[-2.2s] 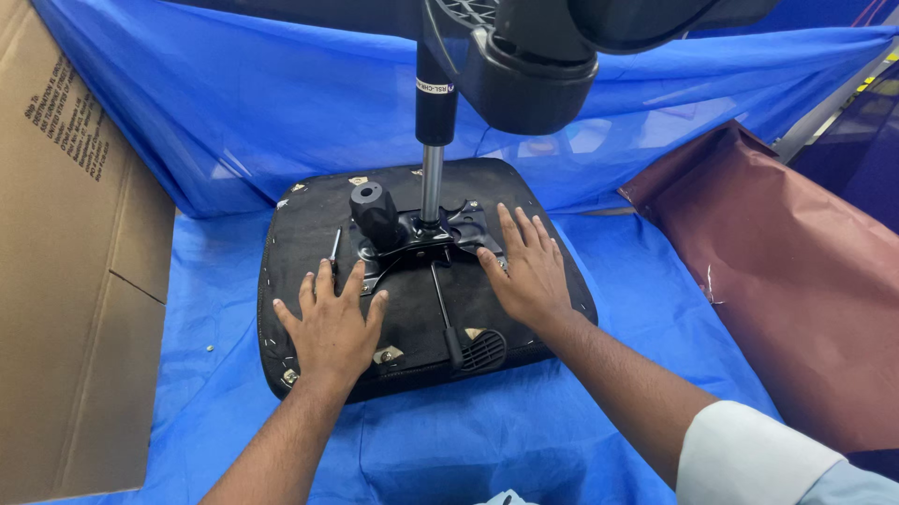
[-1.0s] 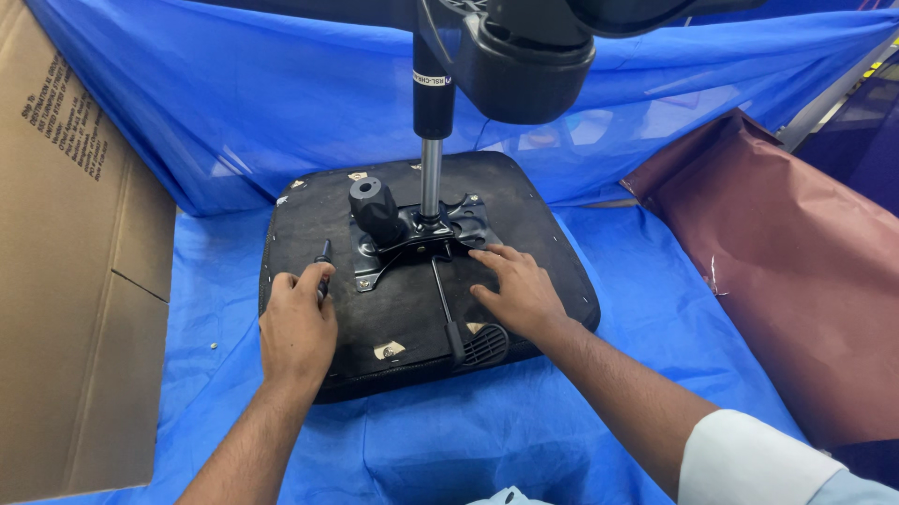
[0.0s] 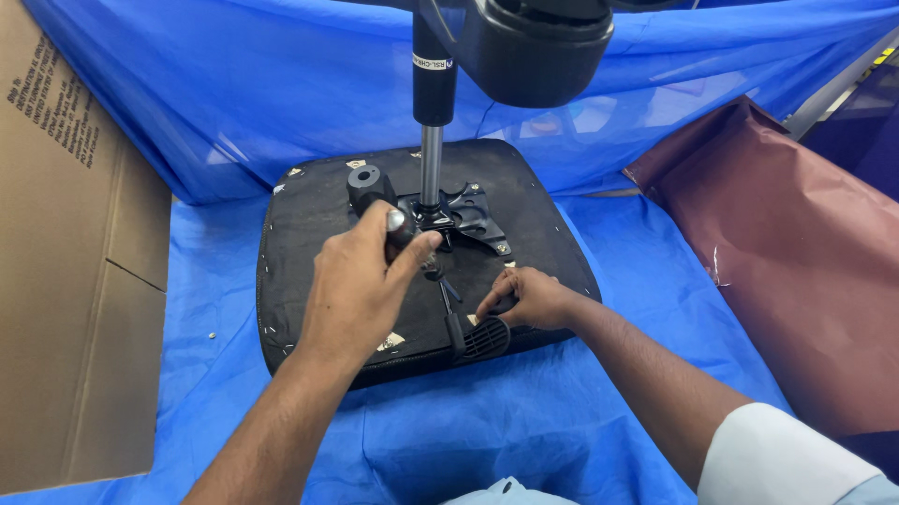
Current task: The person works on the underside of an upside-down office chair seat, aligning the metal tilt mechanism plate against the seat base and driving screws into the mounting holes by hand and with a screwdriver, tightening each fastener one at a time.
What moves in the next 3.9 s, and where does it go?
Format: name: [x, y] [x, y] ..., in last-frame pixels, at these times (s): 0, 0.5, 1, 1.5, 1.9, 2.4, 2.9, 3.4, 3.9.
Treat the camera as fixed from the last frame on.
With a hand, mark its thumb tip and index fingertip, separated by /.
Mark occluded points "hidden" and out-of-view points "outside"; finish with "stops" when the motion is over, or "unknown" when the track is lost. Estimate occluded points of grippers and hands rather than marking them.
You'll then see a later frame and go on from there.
black-handled screwdriver: [409, 241] [455, 256] [465, 251] [479, 257] hidden hidden hidden hidden hidden
left hand: [436, 235]/[403, 251] [481, 266]/[452, 260] [490, 260]/[455, 249] [488, 255]/[467, 237] [497, 250]/[466, 248] [485, 242]/[468, 249] [494, 247]/[475, 249] [498, 244]/[476, 256] [498, 247]/[478, 235]

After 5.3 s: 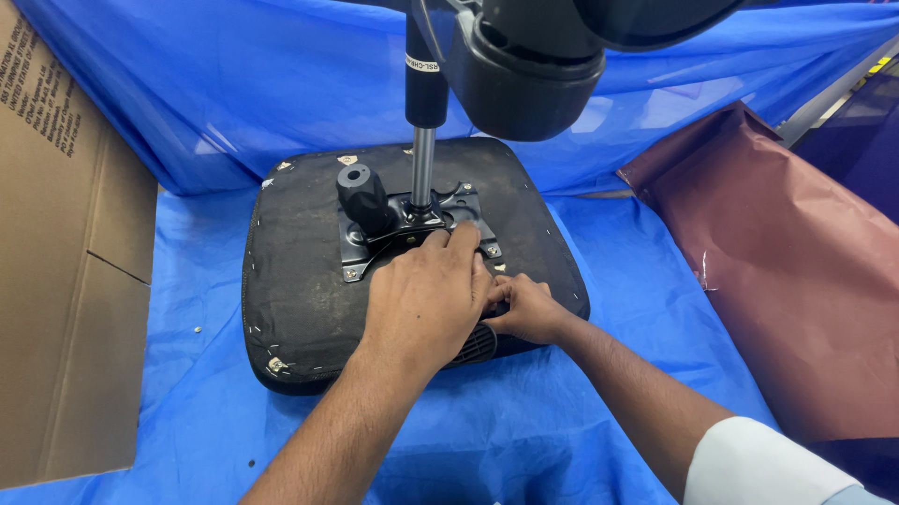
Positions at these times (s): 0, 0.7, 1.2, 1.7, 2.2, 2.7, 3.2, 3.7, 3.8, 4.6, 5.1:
left hand: [480, 254]/[463, 245] [503, 248]/[481, 233] [487, 247]/[469, 235] [488, 245]/[471, 242] [486, 252]/[469, 251] [488, 257]/[470, 256] [481, 245]/[463, 255] [491, 249]/[474, 251] [493, 242]/[479, 227] [490, 247]/[469, 250] [491, 252]/[472, 241]

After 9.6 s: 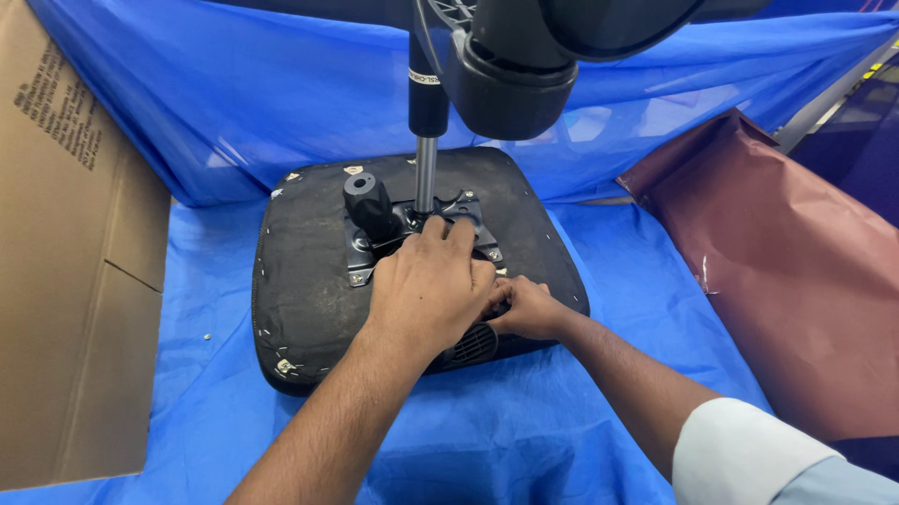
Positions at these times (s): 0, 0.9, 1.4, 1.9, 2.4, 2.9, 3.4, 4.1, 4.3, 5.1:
left hand: [483, 246]/[463, 236] [487, 255]/[465, 245] [479, 251]/[464, 238] [483, 255]/[472, 230] [486, 258]/[470, 250] [481, 260]/[459, 266] [488, 262]/[466, 267] [506, 254]/[473, 251] [480, 263]/[462, 268] [482, 262]/[464, 270]

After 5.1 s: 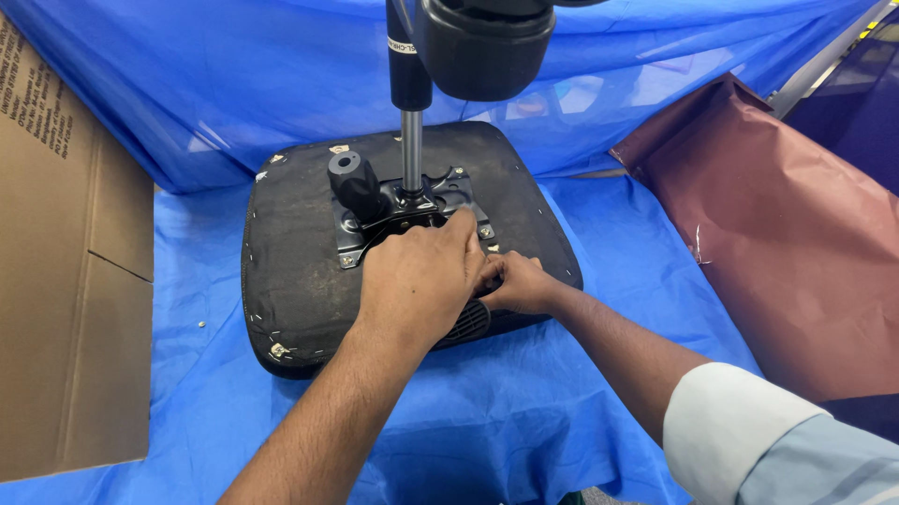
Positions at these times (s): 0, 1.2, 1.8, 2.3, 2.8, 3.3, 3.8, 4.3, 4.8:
left hand: [474, 237]/[456, 245] [495, 239]/[464, 212] [484, 246]/[464, 243] [482, 239]/[465, 243] [479, 241]/[460, 249] [488, 248]/[466, 254] [489, 254]/[469, 251] [493, 239]/[473, 224] [490, 241]/[473, 232]

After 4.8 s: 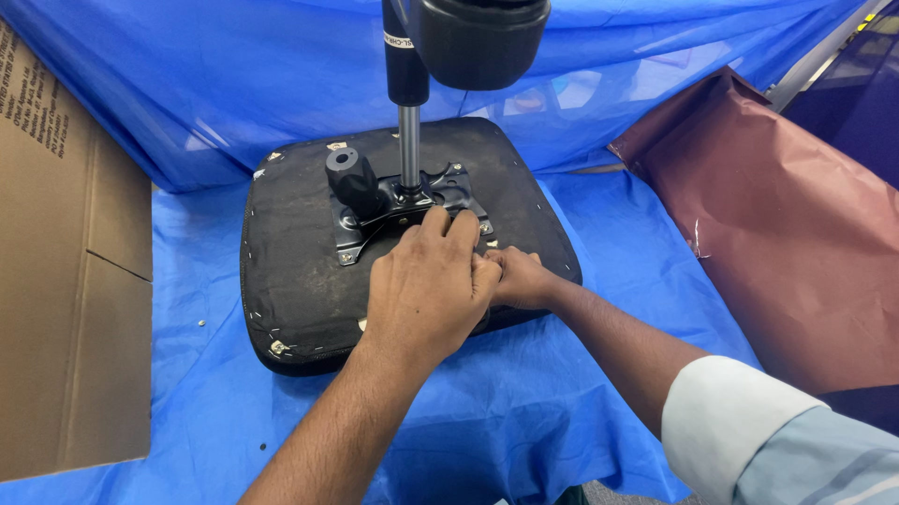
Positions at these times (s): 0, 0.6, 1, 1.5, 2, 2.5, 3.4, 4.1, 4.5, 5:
left hand: [489, 239]/[472, 230] [485, 244]/[467, 239] [487, 242]/[466, 233] [478, 244]/[460, 242] [478, 245]/[457, 257] [480, 249]/[452, 257] [484, 237]/[462, 230] [488, 234]/[464, 235] [483, 252]/[473, 233] [483, 228]/[472, 213]
right hand: [474, 300]/[488, 287] [473, 305]/[478, 288] [470, 308]/[473, 284] [474, 307]/[481, 291] [471, 306]/[474, 288] [473, 306]/[479, 289] [471, 304]/[480, 284] [471, 304]/[485, 286] [471, 301]/[475, 287] [465, 300]/[468, 289]

